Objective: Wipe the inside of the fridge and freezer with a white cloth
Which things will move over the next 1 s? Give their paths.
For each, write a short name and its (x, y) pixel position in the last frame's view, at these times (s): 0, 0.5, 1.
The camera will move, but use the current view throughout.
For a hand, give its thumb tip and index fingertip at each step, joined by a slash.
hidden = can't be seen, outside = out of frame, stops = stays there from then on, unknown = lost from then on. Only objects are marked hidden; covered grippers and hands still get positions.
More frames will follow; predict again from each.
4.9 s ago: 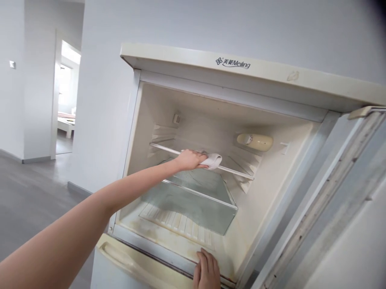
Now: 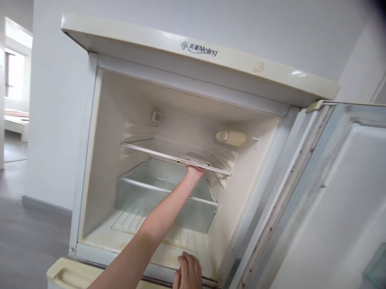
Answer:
white cleaning cloth: (195, 161) (192, 163) (137, 153)
left hand: (188, 153)/(198, 149) (184, 155)/(191, 151) (125, 147)/(134, 140)

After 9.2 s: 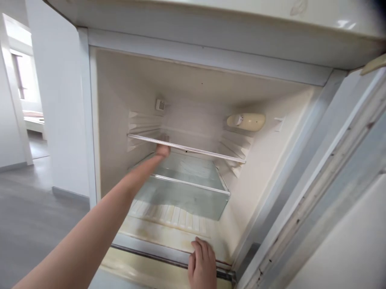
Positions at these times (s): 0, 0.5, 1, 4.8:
white cleaning cloth: (164, 143) (153, 152) (137, 164) (140, 152)

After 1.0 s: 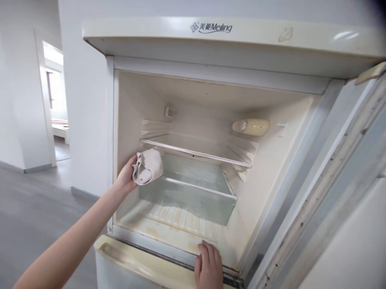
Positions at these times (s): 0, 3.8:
white cleaning cloth: (148, 166) (151, 155)
left hand: (139, 156)/(145, 156) (166, 159)/(166, 153)

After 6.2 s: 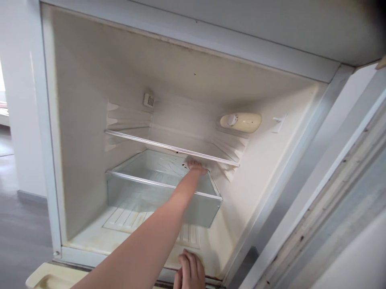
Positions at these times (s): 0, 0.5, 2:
left hand: (206, 170)/(201, 164) (196, 170)/(193, 164) (199, 176)/(195, 168)

